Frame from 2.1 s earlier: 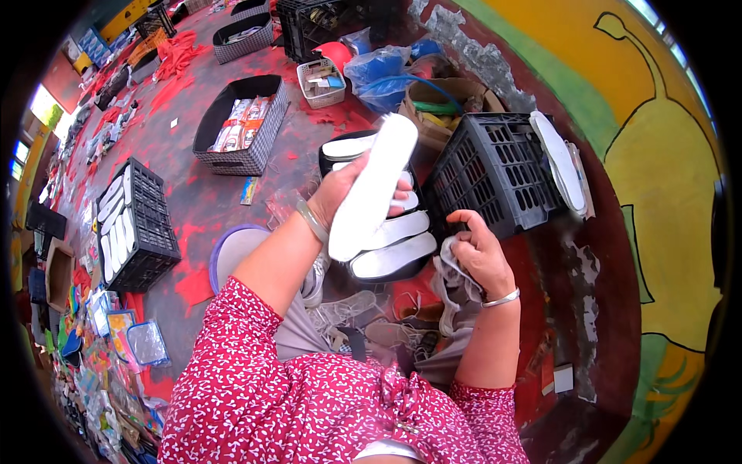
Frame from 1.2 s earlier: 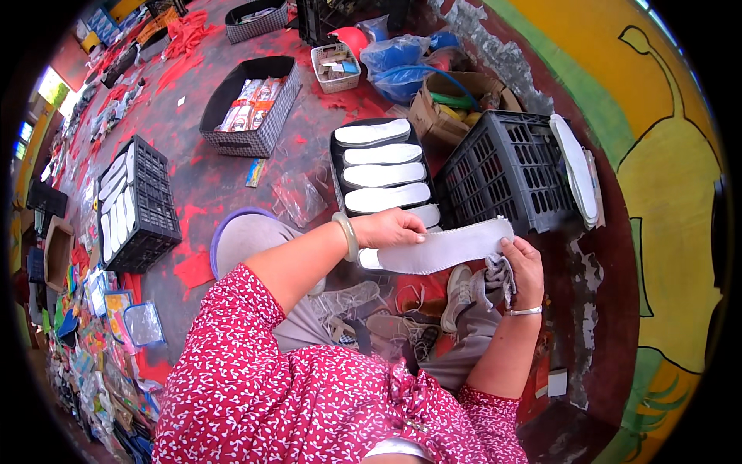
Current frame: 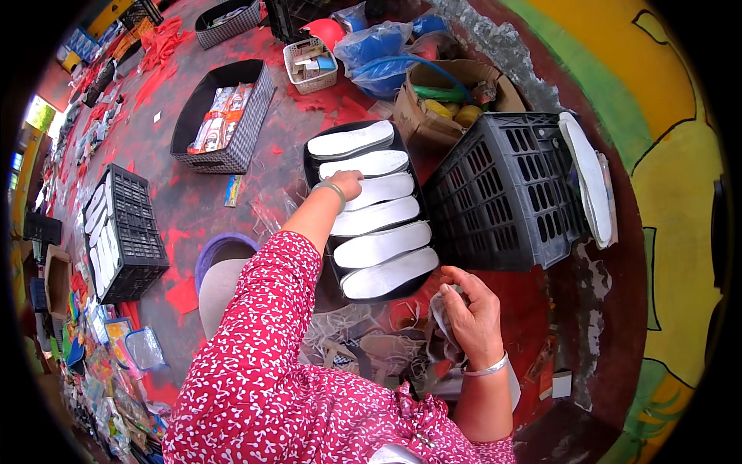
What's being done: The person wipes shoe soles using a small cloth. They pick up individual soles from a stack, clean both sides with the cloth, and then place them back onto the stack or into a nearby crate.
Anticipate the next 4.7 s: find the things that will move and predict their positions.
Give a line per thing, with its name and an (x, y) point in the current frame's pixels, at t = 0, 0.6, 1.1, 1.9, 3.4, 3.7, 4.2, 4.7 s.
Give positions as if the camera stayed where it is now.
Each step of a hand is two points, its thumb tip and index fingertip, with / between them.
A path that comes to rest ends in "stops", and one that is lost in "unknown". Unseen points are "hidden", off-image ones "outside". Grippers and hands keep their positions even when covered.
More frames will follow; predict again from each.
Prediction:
white insole: hidden hidden hidden hidden (580, 169) (568, 161) (574, 163) (543, 187)
stack of white insoles: (586, 179) (586, 179) (586, 179) (586, 179) (586, 179) (576, 177) (589, 186) (564, 217)
left hand: (350, 187)/(361, 178) (313, 185)/(304, 174) (347, 210)/(331, 182) (350, 207)/(334, 182) (579, 178)/(575, 181) (575, 174)/(569, 168) (581, 177)/(576, 168) (537, 182)/(519, 200)
right hand: (445, 289)/(448, 271) (441, 290)/(444, 274) (439, 291)/(440, 276) (436, 291)/(437, 279) (385, 316)/(375, 294) (381, 331)/(369, 294) (384, 334)/(376, 305) (398, 336)/(393, 327)

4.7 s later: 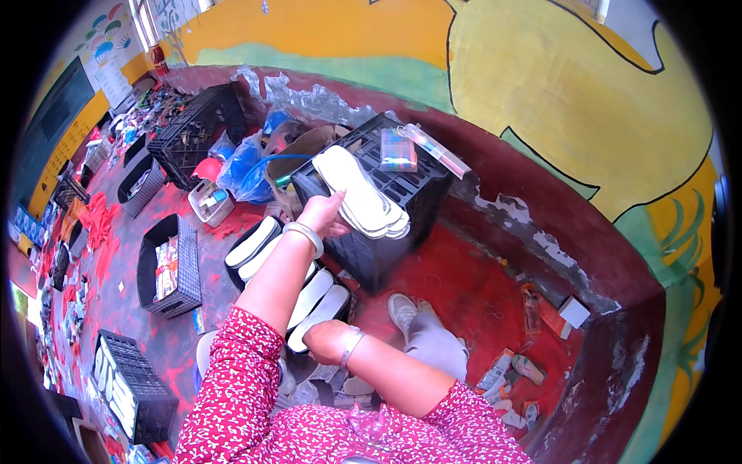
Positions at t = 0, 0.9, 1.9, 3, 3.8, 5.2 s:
white insole: (357, 188) (359, 189) (362, 180) (357, 192) (279, 189) (254, 286)
small grey cloth: hidden hidden hidden hidden (348, 301) (343, 266)
left hand: (347, 189)/(350, 209) (335, 191)/(339, 196) (340, 168)/(342, 168) (341, 185)/(344, 182) (214, 220)/(224, 205) (245, 276)/(257, 255)
right hand: (321, 351)/(318, 348) (319, 347)/(317, 345) (318, 345)/(317, 343) (317, 346)/(316, 343) (332, 261)/(326, 247) (363, 235)/(340, 237)

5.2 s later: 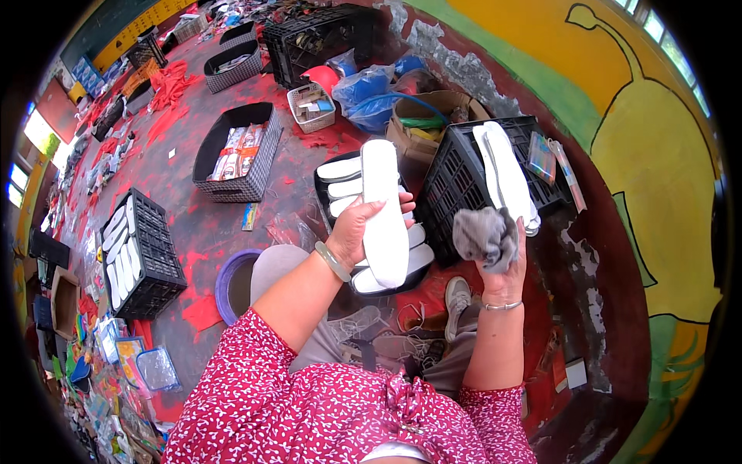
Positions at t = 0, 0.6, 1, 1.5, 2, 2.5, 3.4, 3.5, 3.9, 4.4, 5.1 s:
white insole: (384, 213) (410, 275) (409, 240) (419, 263) (427, 260) (407, 258) (362, 211) (362, 211) (384, 225) (407, 231) (406, 274)
small grey cloth: (485, 238) (434, 225) (486, 219) (445, 227) (447, 220) (417, 213) (407, 258) (410, 259) (435, 254) (494, 243) (443, 236)
left hand: (383, 200)/(397, 184) (421, 279)/(437, 261) (414, 241)/(429, 220) (432, 252)/(439, 238) (422, 224)/(426, 232) (399, 203)/(410, 208) (319, 162)/(337, 159) (321, 163)/(335, 159) (419, 253)/(428, 221) (409, 236)/(406, 231) (429, 239)/(434, 244)
right hand: (516, 220)/(497, 211) (426, 233)/(432, 210) (503, 209)/(488, 194) (455, 218)/(453, 205) (454, 210)/(450, 206) (416, 214)/(418, 216) (400, 255)/(397, 250) (404, 254)/(401, 249) (441, 261)/(452, 259) (493, 237)/(495, 233) (453, 226)/(451, 211)

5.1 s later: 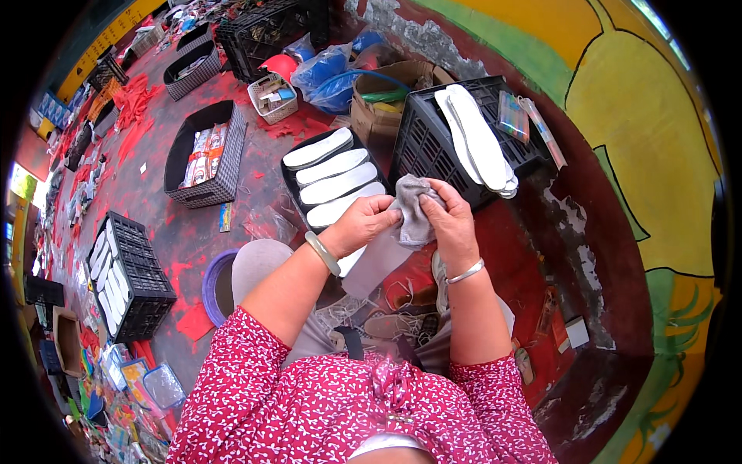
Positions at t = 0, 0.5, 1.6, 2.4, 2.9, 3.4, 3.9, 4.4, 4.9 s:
white insole: (380, 253) (378, 256) (374, 244) (326, 189) (343, 176) (375, 190) (333, 167) (375, 170) (377, 166)
small grey cloth: (413, 209) (412, 209) (390, 207) (380, 248) (387, 248) (390, 192) (370, 248) (378, 189) (402, 209)
left hand: (400, 214)/(406, 218) (401, 217)/(402, 227) (385, 187)/(396, 190) (285, 142)/(296, 140) (338, 158)/(358, 155) (365, 175)/(390, 175) (313, 148)/(348, 141) (359, 174)/(393, 175) (377, 186)/(361, 152)
right hand: (422, 197)/(418, 181) (419, 196)/(422, 186) (398, 201)/(399, 190) (372, 240)/(373, 237) (380, 231)/(372, 230) (395, 196)/(400, 167) (378, 245)/(367, 227) (385, 203)/(386, 170) (408, 194)/(400, 186)

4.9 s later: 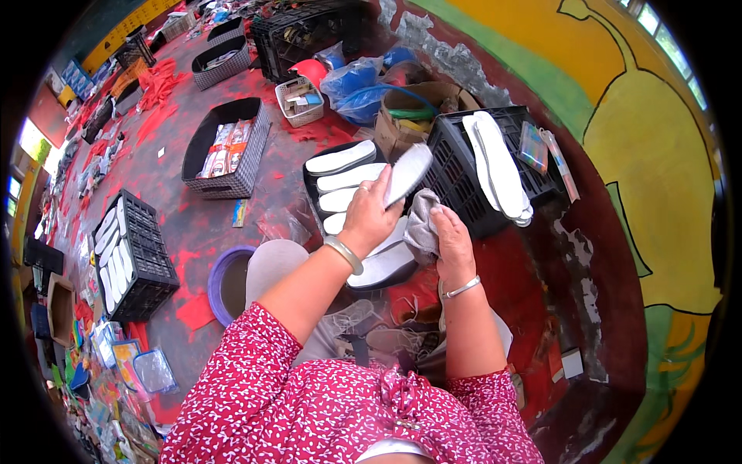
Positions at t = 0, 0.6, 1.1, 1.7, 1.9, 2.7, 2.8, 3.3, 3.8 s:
white insole: (401, 182) (399, 241) (391, 247) (392, 246) (394, 247) (366, 196) (365, 197) (385, 177) (394, 193)
small grey cloth: (422, 226) (445, 244) (405, 208) (480, 195) (416, 197) (410, 286) (455, 246) (405, 203) (407, 204)
left hand: (399, 202)/(388, 167) (403, 201)/(417, 190) (401, 214)/(413, 193) (401, 223)/(423, 198) (386, 185)/(420, 196) (343, 156)/(365, 144) (350, 161)/(370, 147) (374, 179)/(404, 176) (374, 177)/(412, 178)
right hand: (429, 213)/(421, 204) (446, 212)/(432, 209) (418, 224)/(422, 197) (480, 198)/(490, 183) (431, 208)/(439, 187) (427, 277)/(408, 266) (474, 236)/(457, 219) (394, 222)/(393, 195) (401, 225)/(402, 204)

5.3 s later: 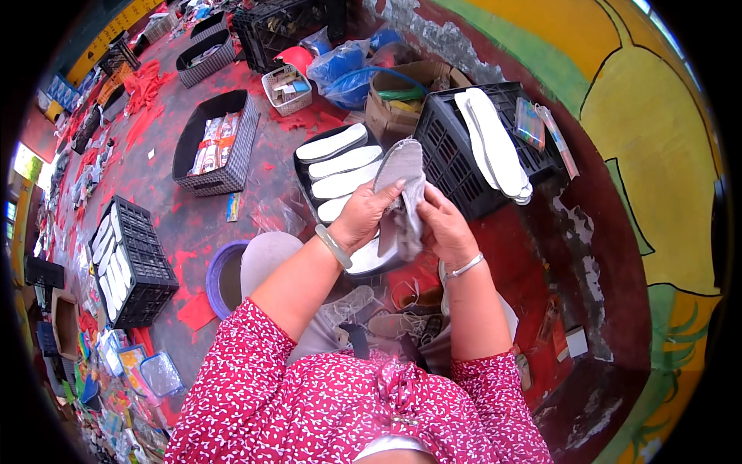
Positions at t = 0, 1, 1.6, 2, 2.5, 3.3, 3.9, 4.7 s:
white insole: (398, 191) (305, 150) (278, 160) (294, 158) (350, 177) stops
small grey cloth: (409, 220) (418, 230) (445, 217) (442, 210) (428, 224) (410, 229) (409, 229) (395, 236)
left hand: (397, 180)/(408, 174) (278, 132)/(288, 124) (251, 151)/(254, 145) (264, 163)/(265, 156) (336, 188)/(334, 184) (332, 198)/(337, 199) (329, 194)/(329, 198) (364, 196)/(357, 185)
right hand: (419, 198)/(407, 183) (416, 234)/(407, 226) (459, 219)/(446, 209) (457, 210)/(444, 194) (441, 222)/(429, 210) (426, 232)/(414, 218) (424, 235)/(414, 221) (412, 244)/(401, 236)

